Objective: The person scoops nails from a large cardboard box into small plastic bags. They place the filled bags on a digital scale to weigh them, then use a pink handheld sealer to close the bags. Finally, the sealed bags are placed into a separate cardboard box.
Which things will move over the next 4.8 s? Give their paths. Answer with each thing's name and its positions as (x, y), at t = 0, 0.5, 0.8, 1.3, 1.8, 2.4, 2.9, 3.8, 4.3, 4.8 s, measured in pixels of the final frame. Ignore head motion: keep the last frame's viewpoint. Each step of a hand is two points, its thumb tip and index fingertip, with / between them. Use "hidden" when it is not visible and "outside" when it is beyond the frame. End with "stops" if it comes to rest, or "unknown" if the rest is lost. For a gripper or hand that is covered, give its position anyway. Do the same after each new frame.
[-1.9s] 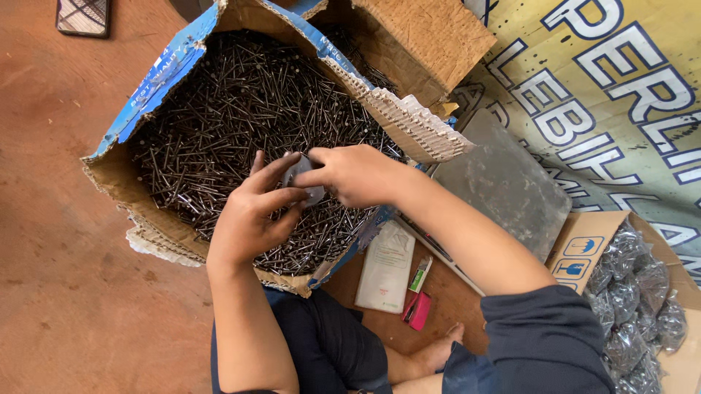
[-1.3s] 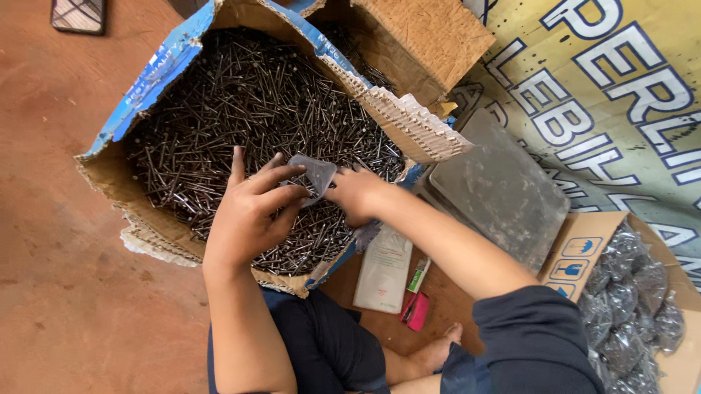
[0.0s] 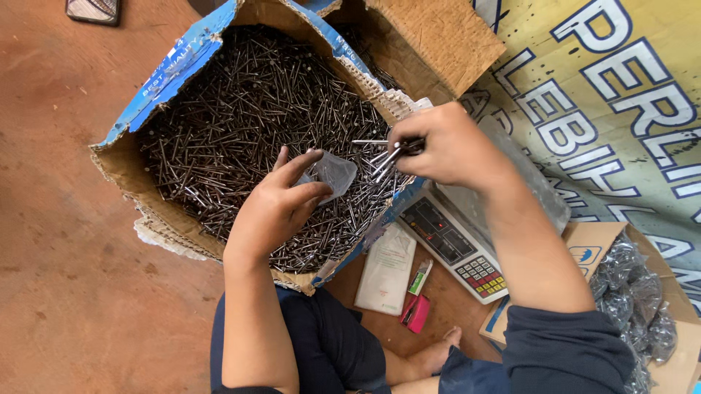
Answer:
small clear plastic bag: (331, 175) (330, 176) (324, 177) (325, 180) (323, 177) (344, 213) (528, 362) outside (433, 294) (325, 170)
handful of nails: (392, 154) (351, 161) (344, 160) (333, 169) hidden hidden hidden hidden hidden hidden
left hand: (325, 192)/(330, 191) (324, 192)/(333, 191) (322, 195)/(333, 193) (322, 197)/(331, 194) (324, 194)/(326, 193) (308, 224)/(311, 218) (464, 345)/(471, 341) outside (414, 289)/(414, 281) (305, 178)/(314, 175)
right hand: (400, 165)/(390, 152) (357, 166)/(344, 161) (354, 161)/(343, 160) (341, 170)/(327, 166) (361, 172)/(342, 178) (378, 183)/(369, 195) (597, 372)/(570, 368) outside (495, 272)/(478, 265) (353, 166)/(340, 159)

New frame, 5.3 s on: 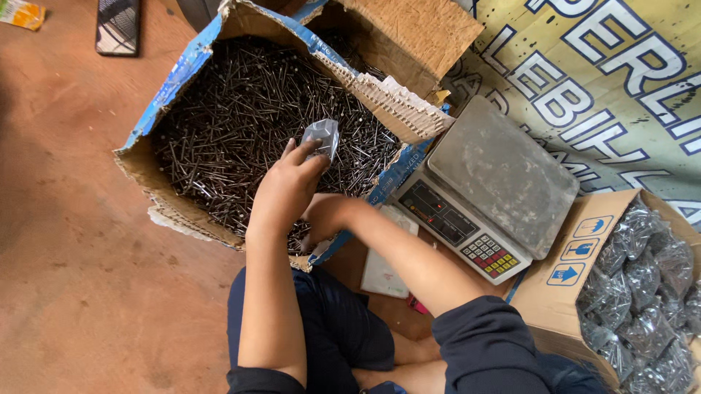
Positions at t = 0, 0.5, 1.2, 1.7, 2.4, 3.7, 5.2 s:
small clear plastic bag: (321, 141) (317, 144) (315, 145) (311, 145) (309, 145) (301, 152) (317, 162)
handful of nails: hidden hidden (297, 228) (315, 216) (347, 121) (307, 135) hidden
left hand: (322, 168)/(326, 163) (317, 174)/(319, 169) (308, 165)/(311, 163) (304, 161)/(307, 160) (309, 163)/(310, 162) (306, 164)/(309, 163) (300, 173)/(301, 162)
right hand: (286, 247)/(313, 229) (288, 253)/(287, 238) (309, 246)/(300, 235) (319, 228)/(311, 220) (345, 140)/(341, 127) (311, 140)/(303, 133) (350, 143)/(346, 151)

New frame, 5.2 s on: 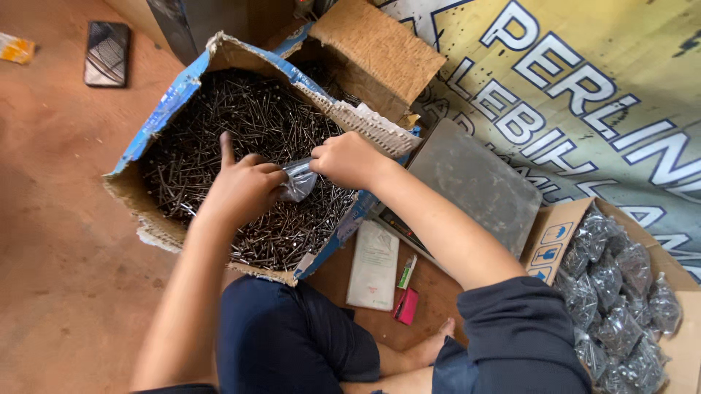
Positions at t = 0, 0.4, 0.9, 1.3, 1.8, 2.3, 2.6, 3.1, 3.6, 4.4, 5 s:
small clear plastic bag: (298, 181) (349, 240) (495, 356) (474, 318) (471, 302) (464, 299) (466, 313) (456, 310) (450, 311) (456, 312) (447, 314)
left hand: (282, 191)/(283, 181) (334, 229)/(339, 221) (498, 336)/(495, 323) (463, 309)/(461, 303) (458, 295)/(460, 296) (445, 295)/(447, 294) (446, 303)/(450, 307) (452, 307)/(464, 311) (450, 308)/(458, 314) (453, 303)/(459, 307) (451, 303)/(455, 307)
right hand: (327, 162)/(324, 169) (416, 218)/(407, 226) (570, 373)/(558, 365) (512, 329)/(498, 323) (497, 314)/(487, 310) (490, 317)/(481, 317) (490, 325)/(485, 321) (460, 304)/(461, 292) (449, 296)/(448, 294) (461, 311)/(460, 306) (446, 306)/(442, 284)

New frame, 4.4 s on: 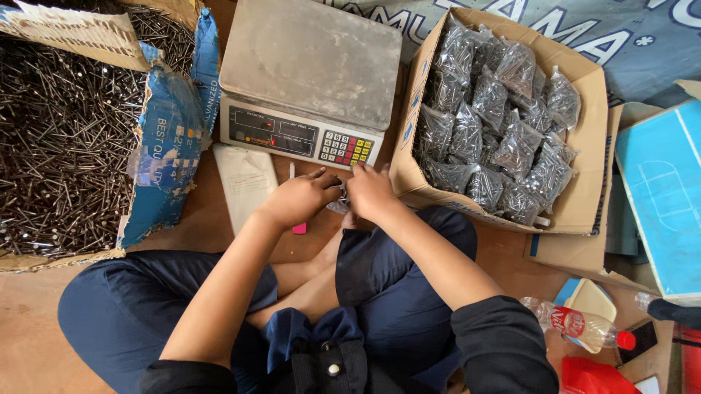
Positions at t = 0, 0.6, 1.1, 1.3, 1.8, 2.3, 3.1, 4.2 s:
small clear plastic bag: (341, 200) (332, 206) (339, 192) (341, 192) (343, 195) (343, 195) (350, 195) (348, 187)
left hand: (326, 194)/(335, 195) (321, 194)/(328, 197) (324, 192)/(328, 192) (327, 188)/(333, 185) (334, 195)/(340, 193) (330, 192)/(334, 190) (330, 203)/(338, 200) (325, 179)/(323, 182)
right hand: (352, 196)/(352, 192) (338, 198)/(327, 179) (351, 180)/(351, 181) (349, 188)/(352, 184) (354, 199)/(352, 190) (359, 191)/(356, 187) (364, 194)/(366, 193) (391, 186)/(384, 184)

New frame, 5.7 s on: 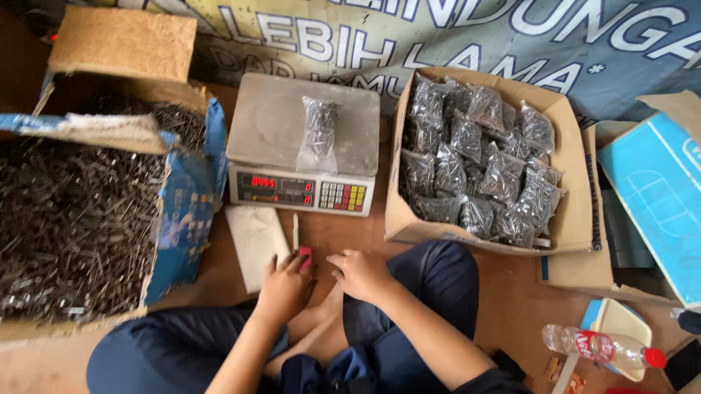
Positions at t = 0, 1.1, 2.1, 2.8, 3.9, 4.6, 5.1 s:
small clear plastic bag: (319, 134) (319, 134) (241, 204) (82, 219) (70, 203) (69, 212) (74, 212)
left hand: (313, 284)/(315, 268) (311, 285)/(310, 274) (213, 182)/(206, 182) (53, 235)/(65, 225) (64, 222)/(62, 218) (55, 225)/(58, 222) (58, 224)/(61, 220)
right hand: (334, 274)/(331, 264) (331, 265)/(328, 257) (259, 149)/(255, 154) (84, 201)/(69, 199) (150, 272)/(154, 260) (177, 268)/(171, 257) (164, 273)/(156, 268)

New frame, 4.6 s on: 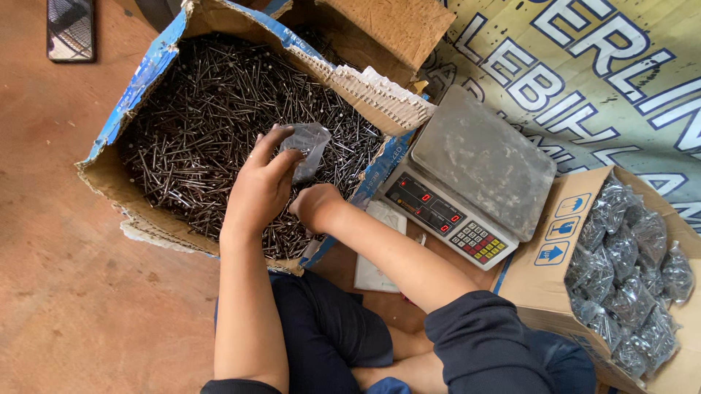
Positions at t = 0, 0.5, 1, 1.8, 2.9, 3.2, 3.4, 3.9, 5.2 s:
small clear plastic bag: (306, 150) (306, 151) (306, 152) (304, 153) (304, 153) (296, 147) (296, 153) (384, 203) (515, 173)
handful of nails: hidden hidden (296, 207) (335, 135) (330, 134) hidden hidden hidden hidden
left hand: (297, 158)/(302, 157) (297, 158)/(301, 156) (297, 157)/(301, 156) (300, 166)/(303, 163) (294, 165)/(300, 161) (285, 155)/(289, 154) (283, 155)/(287, 151) (380, 197)/(369, 185) (456, 229)/(477, 222)
right hand: (307, 229)/(302, 214) (304, 230)/(296, 221) (311, 218)/(308, 217) (339, 143)/(325, 128) (329, 129)/(320, 123) (313, 166)/(300, 163) (318, 163)/(297, 149) (439, 203)/(432, 197) (493, 242)/(488, 237)

